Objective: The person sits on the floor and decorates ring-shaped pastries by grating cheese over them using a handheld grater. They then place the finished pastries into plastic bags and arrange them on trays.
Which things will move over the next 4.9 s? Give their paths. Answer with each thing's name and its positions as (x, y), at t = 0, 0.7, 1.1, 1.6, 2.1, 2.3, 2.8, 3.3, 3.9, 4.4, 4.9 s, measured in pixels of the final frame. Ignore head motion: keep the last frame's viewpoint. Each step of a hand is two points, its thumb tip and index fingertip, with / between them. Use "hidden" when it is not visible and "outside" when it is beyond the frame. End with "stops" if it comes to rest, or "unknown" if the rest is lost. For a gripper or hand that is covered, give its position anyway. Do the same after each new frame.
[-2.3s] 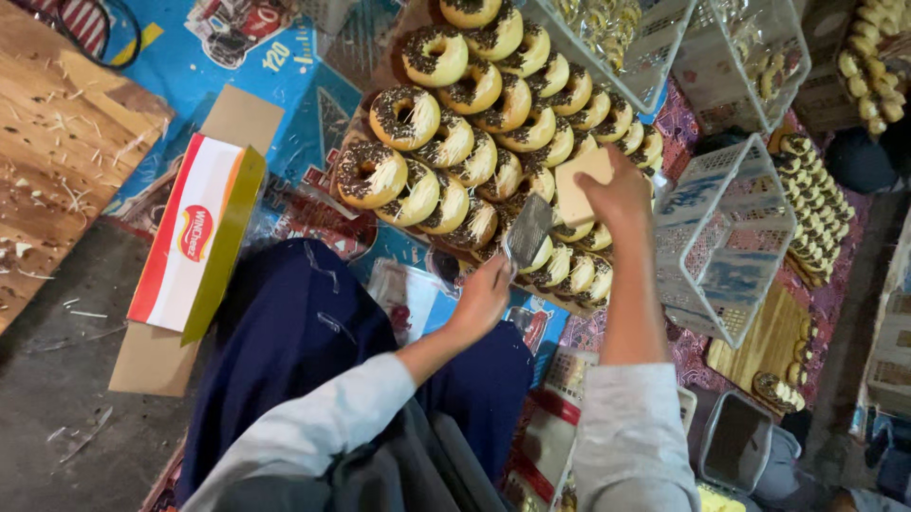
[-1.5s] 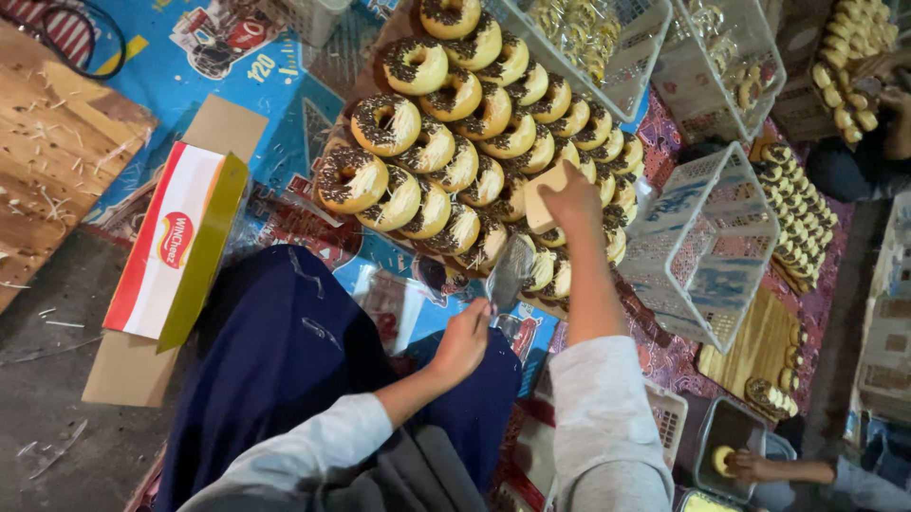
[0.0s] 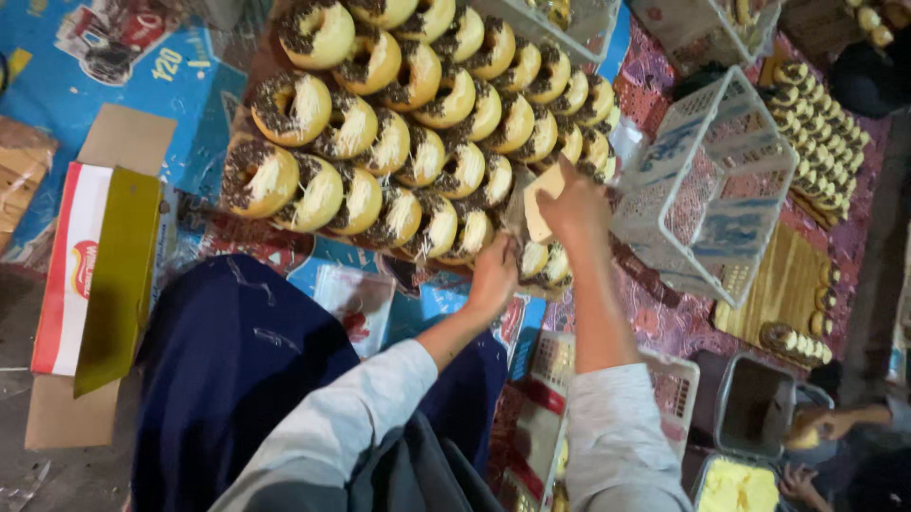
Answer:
metal handheld grater: (515, 209) (541, 227) (543, 219) (562, 244) (569, 235) (561, 266) (581, 228) (574, 272) (370, 108) (356, 70) (368, 102)
block of cheese: (545, 202) (591, 203) (568, 209) (613, 209) (585, 217) (588, 212) (607, 234) (599, 226) (450, 96) (386, 49) (411, 34)
left hand: (514, 238)/(520, 237) (528, 259)/(532, 265) (540, 252)/(543, 257) (543, 278)/(545, 286) (558, 265)/(562, 269) (544, 300)/(546, 297) (575, 262)/(577, 262) (551, 315)/(558, 308) (361, 169)/(372, 175) (355, 112)/(366, 106) (356, 157)/(364, 151)
right hand: (539, 195)/(566, 156) (585, 195)/(613, 161) (564, 199)/(590, 165) (606, 198)/(627, 169) (582, 205)/(604, 179) (587, 201)/(609, 173) (605, 224)/(626, 199) (596, 213)/(615, 194) (439, 95)/(472, 47) (365, 44)/outside (384, 25)/outside

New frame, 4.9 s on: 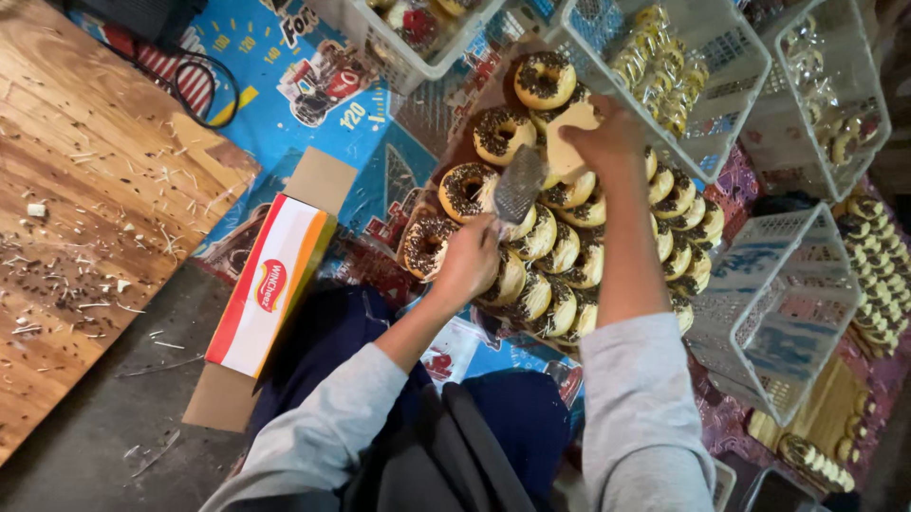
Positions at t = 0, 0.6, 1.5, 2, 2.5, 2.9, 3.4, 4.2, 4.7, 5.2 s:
metal handheld grater: (518, 186) (534, 205) (558, 217) (588, 214) (576, 259) (603, 234) (597, 266) (621, 274) (629, 280) (654, 268)
block of cheese: (571, 139) (563, 174) (585, 188) (621, 214) (622, 207) (627, 231) (651, 227) (668, 240) (648, 248) (669, 264)
left hand: (495, 229)/(500, 224) (516, 247)/(521, 242) (539, 254)/(542, 249) (567, 248)/(574, 249) (552, 293)/(555, 291) (587, 266)/(590, 265) (575, 301)/(578, 293) (594, 310)/(600, 306) (607, 311)/(611, 305) (641, 296)/(643, 292)
right hand: (552, 129)/(586, 92) (553, 161)/(581, 134) (578, 171)/(602, 144) (611, 202)/(637, 176) (617, 195)/(640, 174) (623, 220)/(646, 198) (644, 217)/(669, 197) (661, 231)/(680, 213) (649, 234)/(667, 218) (669, 253)/(689, 237)

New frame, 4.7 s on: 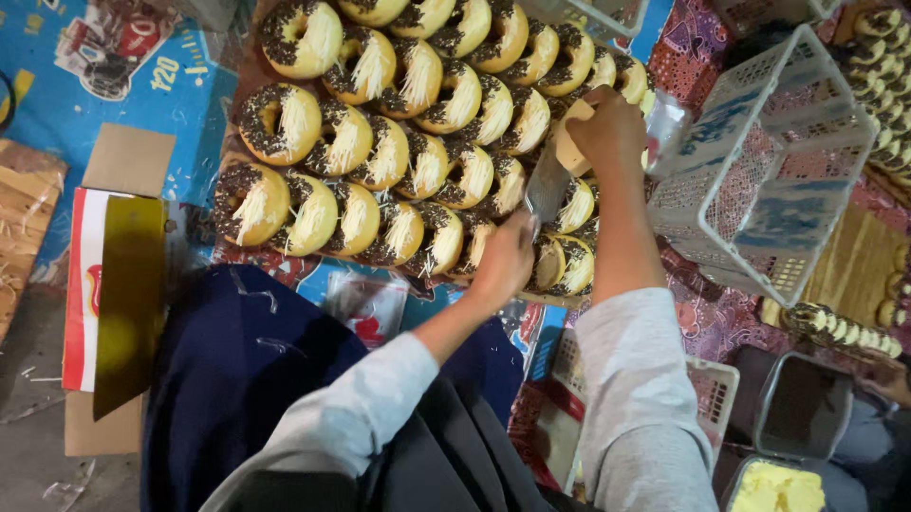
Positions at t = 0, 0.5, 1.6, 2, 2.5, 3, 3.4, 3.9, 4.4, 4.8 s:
metal handheld grater: (548, 182) (578, 160) (596, 216) (618, 175) (558, 200) (361, 27) (381, 45) (417, 76) (416, 128) (451, 95)
block of cheese: (575, 138) (606, 150) (638, 154) (637, 173) (698, 125) (421, 10) (414, 25) (458, 61) (489, 66) (483, 83)
left hand: (530, 225)/(536, 217) (569, 198)/(573, 193) (568, 259)/(573, 248) (621, 213)/(610, 215) (511, 263)/(527, 249) (353, 89)/(361, 89) (390, 104)/(386, 99) (406, 136)/(412, 125) (401, 185)/(410, 175) (445, 141)/(454, 141)
right hand: (570, 121)/(589, 95) (602, 137)/(623, 111) (633, 140)/(656, 114) (634, 159)/(651, 140) (700, 115)/(698, 97) (409, 7)/outside (398, 12)/outside (446, 52)/(464, 11) (471, 55)/(490, 30) (473, 74)/(489, 45)

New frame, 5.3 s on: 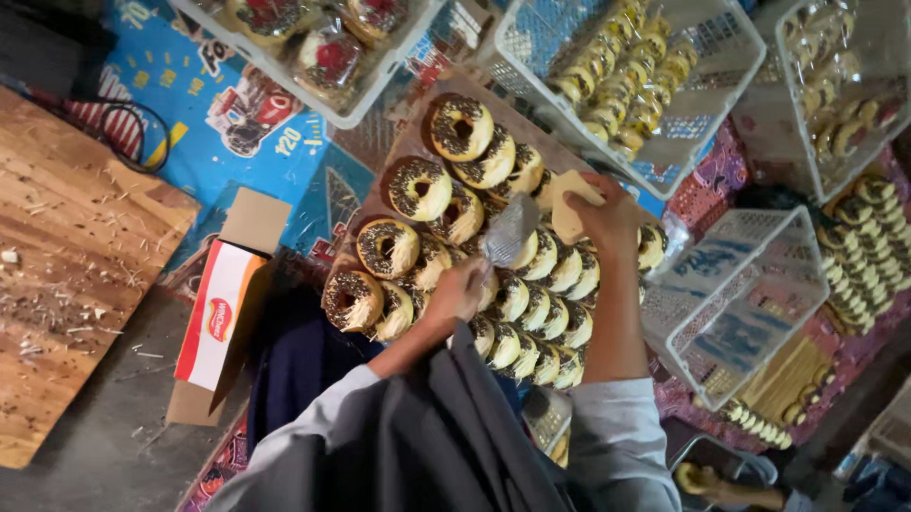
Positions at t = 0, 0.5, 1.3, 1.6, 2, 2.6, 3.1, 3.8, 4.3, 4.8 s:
metal handheld grater: (510, 230) (530, 217) (546, 228) (546, 260) (567, 237) (588, 258) (575, 269) (602, 253) (615, 274) (617, 271)
block of cheese: (572, 203) (559, 201) (571, 214) (593, 223) (588, 229) (623, 256) (606, 234) (618, 246) (656, 271) (635, 254)
left hand: (481, 274)/(485, 271) (511, 261)/(519, 251) (531, 268)/(537, 265) (520, 299)/(527, 295) (551, 274)/(556, 270) (561, 293)/(566, 291) (550, 308)/(558, 301) (588, 282)/(593, 279) (585, 311)/(593, 304) (601, 303)/(605, 302)
right hand: (565, 195)/(581, 176) (554, 191)/(572, 170) (572, 208)/(589, 191) (587, 212)/(603, 196) (589, 220)/(605, 201) (622, 247)/(639, 231) (611, 227)/(625, 211) (620, 238)/(634, 225) (656, 261)/(669, 247) (639, 249)/(651, 234)

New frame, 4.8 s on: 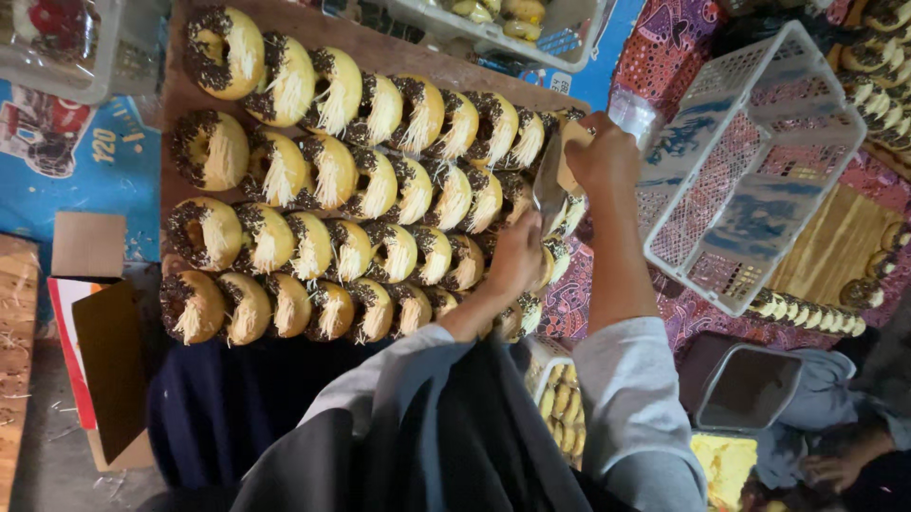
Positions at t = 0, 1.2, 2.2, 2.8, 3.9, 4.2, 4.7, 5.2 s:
metal handheld grater: (549, 181) (566, 198) (277, 144) (308, 107) (249, 174) (78, 160) (88, 294) (93, 308)
block of cheese: (574, 154) (586, 157) (399, 94) (375, 82) (356, 84) (414, 9) (176, 290) (129, 310)
left hand: (540, 225)/(547, 223) (551, 243)/(554, 249) (291, 212)/(306, 211) (338, 169)/(343, 160) (255, 249)/(263, 236) (140, 236)/(172, 233) (164, 339)/(190, 340) (185, 327)/(155, 307)
right hand: (576, 145)/(587, 123) (585, 142)/(595, 126) (383, 79)/(400, 49) (362, 71)/(374, 41) (341, 57)/(354, 38) outside (164, 266)/(158, 238) (100, 308)/(91, 264)

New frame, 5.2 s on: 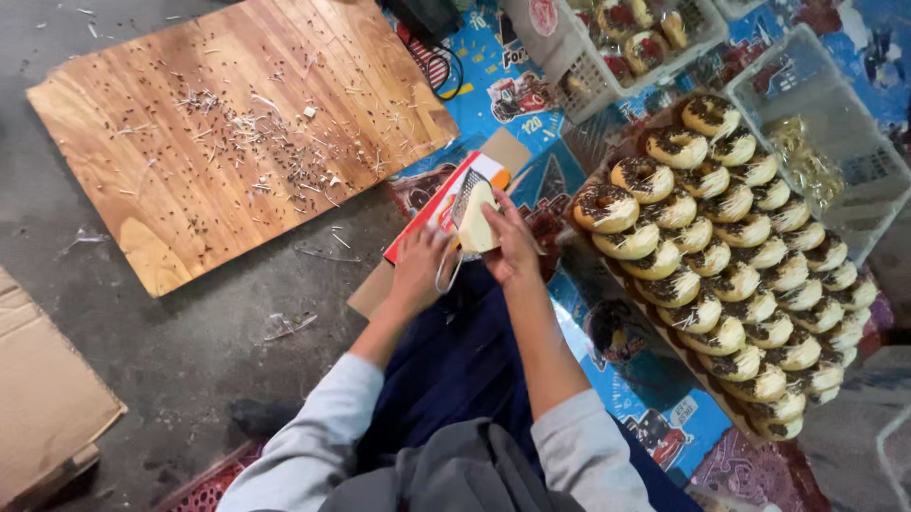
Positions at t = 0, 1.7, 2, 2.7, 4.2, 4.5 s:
left hand: (463, 264)/(459, 237) (417, 255)/(402, 203) (381, 265)/(371, 241) (494, 214)/(498, 204) (495, 223)/(496, 219) (495, 223)/(497, 217)
right hand: (489, 199)/(492, 177) (475, 216)/(476, 200) (636, 182)/(641, 183) (721, 160)/(728, 167) (741, 147)/(745, 154) (724, 141)/(733, 145)

